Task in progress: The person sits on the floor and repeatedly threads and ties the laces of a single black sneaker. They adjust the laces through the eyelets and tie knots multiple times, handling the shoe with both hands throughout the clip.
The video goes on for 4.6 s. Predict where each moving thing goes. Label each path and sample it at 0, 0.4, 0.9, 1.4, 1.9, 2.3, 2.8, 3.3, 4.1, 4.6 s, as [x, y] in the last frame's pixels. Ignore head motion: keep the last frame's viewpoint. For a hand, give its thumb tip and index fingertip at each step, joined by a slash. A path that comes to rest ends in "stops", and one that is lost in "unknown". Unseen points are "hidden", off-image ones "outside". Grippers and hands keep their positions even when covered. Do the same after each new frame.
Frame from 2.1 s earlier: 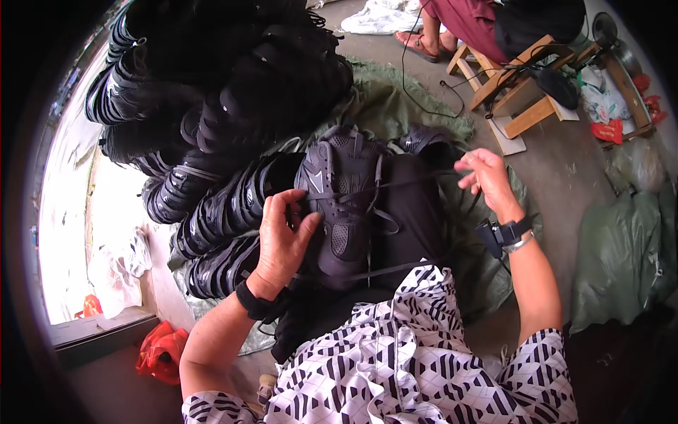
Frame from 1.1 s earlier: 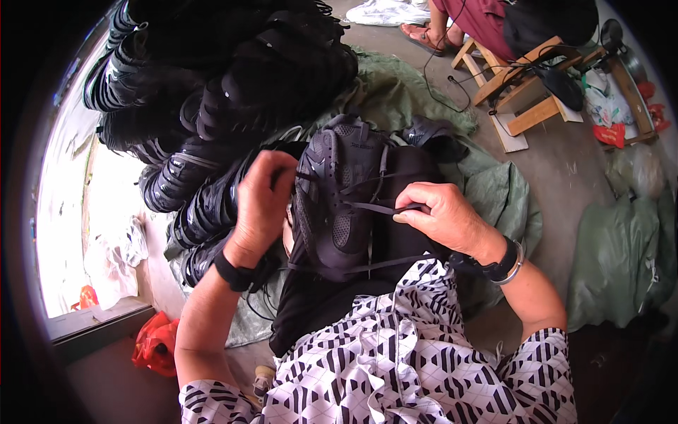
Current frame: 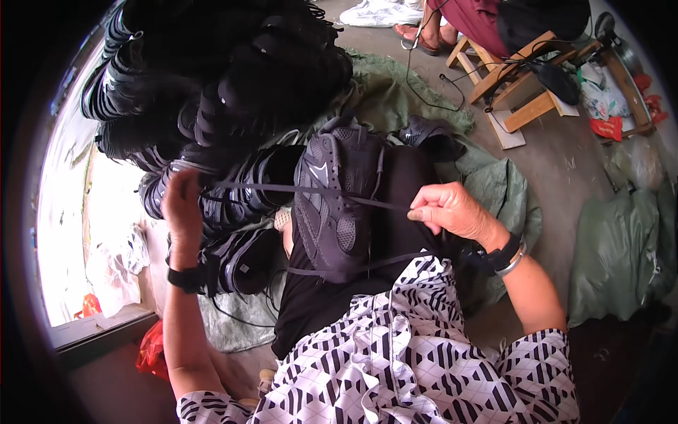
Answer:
black sneaker upper: [339, 204] [339, 200] [343, 199] [344, 197] [342, 198] [344, 197] [344, 210] [347, 211] [366, 235] [341, 200]
dark flat shoelace: [341, 195] [344, 195] [348, 198] [348, 196] [346, 194] [347, 187] [340, 205] [367, 158] [415, 181] [342, 188]
left hand: [191, 178]/[193, 171] [268, 184]/[272, 161] [312, 200]/[312, 203] [321, 195]/[317, 204] [322, 189]/[314, 189] [323, 187]/[340, 173] [352, 189]/[346, 182] [351, 141]/[358, 155] [410, 200]/[419, 186] [151, 177]/[160, 171]
right hand: [412, 215]/[417, 220] [468, 188]/[465, 197] [389, 196]/[391, 196] [387, 191]/[393, 195] [381, 198]/[383, 196] [381, 192]/[378, 190] [385, 193]/[381, 194] [387, 136]/[386, 142] [480, 113]/[460, 146] [575, 180]/[572, 182]

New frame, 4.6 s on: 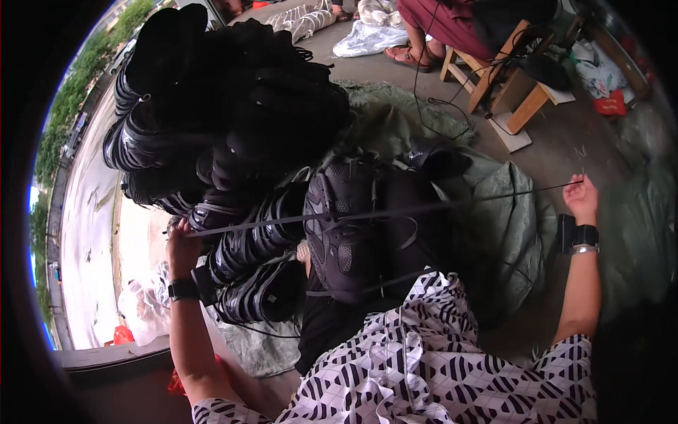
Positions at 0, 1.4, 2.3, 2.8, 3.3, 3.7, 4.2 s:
left hand: [178, 219]/[186, 214] [312, 231]/[304, 231] [164, 193]/[165, 182] [251, 224]/[259, 221] [294, 206]/[299, 199] [311, 221]/[313, 230] [313, 214]/[319, 228]
right hand: [580, 169]/[576, 172] [385, 242]/[380, 242] [390, 221]/[397, 223] [448, 191]/[451, 186] [383, 210]/[385, 210] [378, 214]/[383, 215] [376, 208]/[381, 216]

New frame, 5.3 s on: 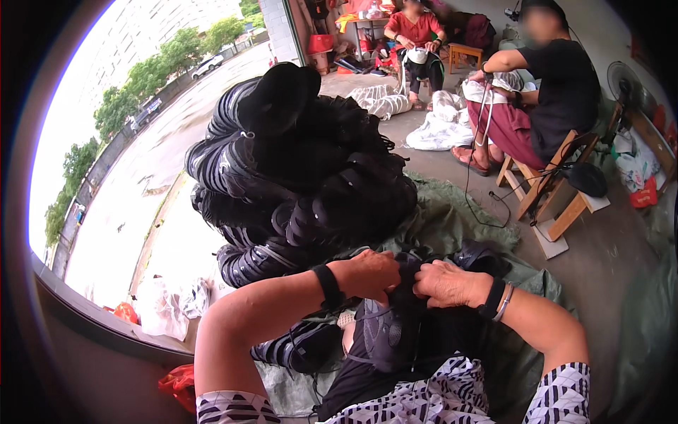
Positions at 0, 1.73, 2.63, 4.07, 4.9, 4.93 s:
black sneaker upper: [396, 313] [411, 310] [392, 310] [390, 298] [400, 302] [401, 301]
dark flat shoelace: [392, 305] [421, 286] [400, 301] [390, 298] [408, 293] [410, 292]
left hand: [383, 306]/[383, 292] [386, 247]/[397, 256] [375, 306]/[387, 292] [376, 289]/[374, 296] [374, 302]/[384, 296] [377, 304]/[388, 297]
right hand: [429, 303]/[424, 298] [496, 241]/[483, 256] [424, 300]/[423, 298] [507, 297]/[472, 313] [531, 260]/[528, 258] [517, 266]/[514, 265]

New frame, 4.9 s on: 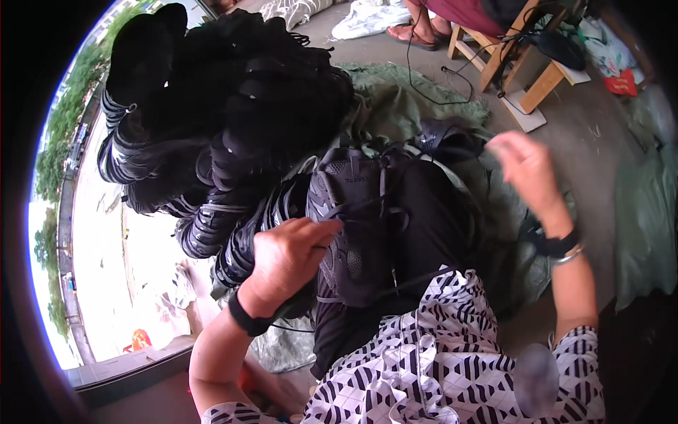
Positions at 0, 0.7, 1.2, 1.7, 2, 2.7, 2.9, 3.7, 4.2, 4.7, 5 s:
left hand: [321, 236]/[332, 223] [333, 227]/[343, 221] [323, 225]/[309, 217] [301, 211]/[297, 216] [283, 196]/[281, 199] [219, 209]/[224, 210] [254, 231]/[265, 235] [320, 222]/[320, 223] [331, 229]/[328, 238] [325, 207]/[327, 221] [324, 206]/[326, 222]
right hand: [498, 145]/[493, 145] [392, 192]/[391, 190] [424, 162]/[430, 170] [402, 226]/[406, 212] [394, 179]/[395, 175] [421, 207]/[430, 216] [471, 187]/[470, 195] [392, 202]/[396, 199] [397, 207]/[394, 205] stops

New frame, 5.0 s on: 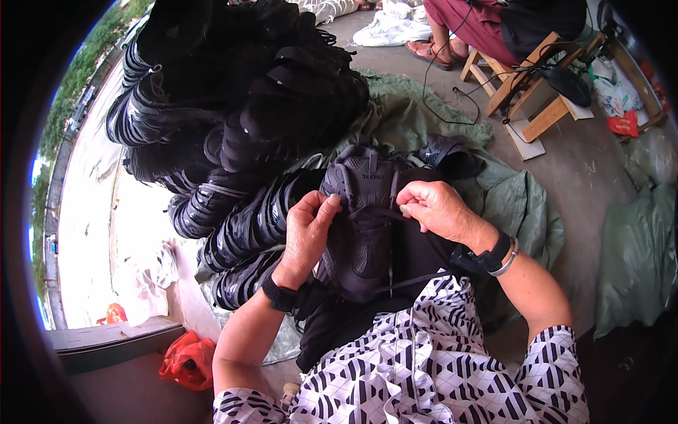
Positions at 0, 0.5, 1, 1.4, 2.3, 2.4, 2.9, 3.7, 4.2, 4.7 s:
black sneaker upper: [359, 222] [359, 220] [362, 191] [359, 208] [350, 227] [350, 228] [361, 206] [353, 206] stops
dark flat shoelace: [367, 211] [368, 211] [369, 201] [431, 241] [346, 223] [345, 223] [356, 216] [361, 208] stops
left hand: [337, 196]/[335, 212] [337, 196]/[335, 213] [402, 293]/[399, 275] [354, 182]/[373, 161] [152, 276]/[155, 278] [158, 282]/[161, 282] [202, 254]/[204, 249] [354, 237]/[358, 237] [356, 239]/[358, 239] [357, 240]/[361, 232]
right hand: [406, 207]/[403, 207] [404, 208]/[403, 207] [417, 260]/[406, 261] [655, 222]/[658, 218] [536, 199]/[539, 188] [482, 186]/[480, 179] [390, 190]/[395, 190] [378, 191]/[383, 192] [382, 188]/[388, 185] [364, 194]/[367, 187]

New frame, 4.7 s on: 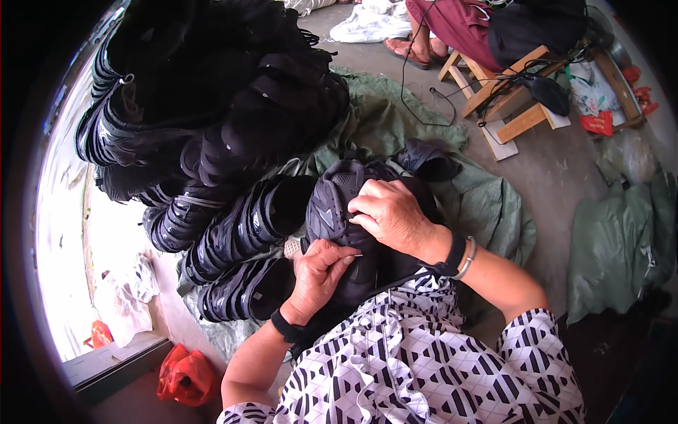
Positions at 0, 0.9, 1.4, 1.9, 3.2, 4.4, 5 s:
black sneaker upper: [342, 228] [351, 229] [355, 229] [355, 232] [358, 234] [356, 234] [335, 234]
dark flat shoelace: [352, 231] [363, 221] [357, 222] [358, 223] [361, 224] [360, 219] [337, 220]
left hand: [350, 261]/[354, 253] [346, 231]/[341, 227] [346, 213]/[343, 212] [344, 216]/[341, 213] [349, 215]/[346, 212] [352, 217]/[350, 205] [156, 247]/[162, 241]
right hand: [357, 217]/[360, 211] [375, 176]/[381, 175] [372, 212]/[373, 210] [379, 213]/[376, 212] [376, 215]/[375, 212] [366, 217]/[373, 213] [498, 251]/[503, 250]

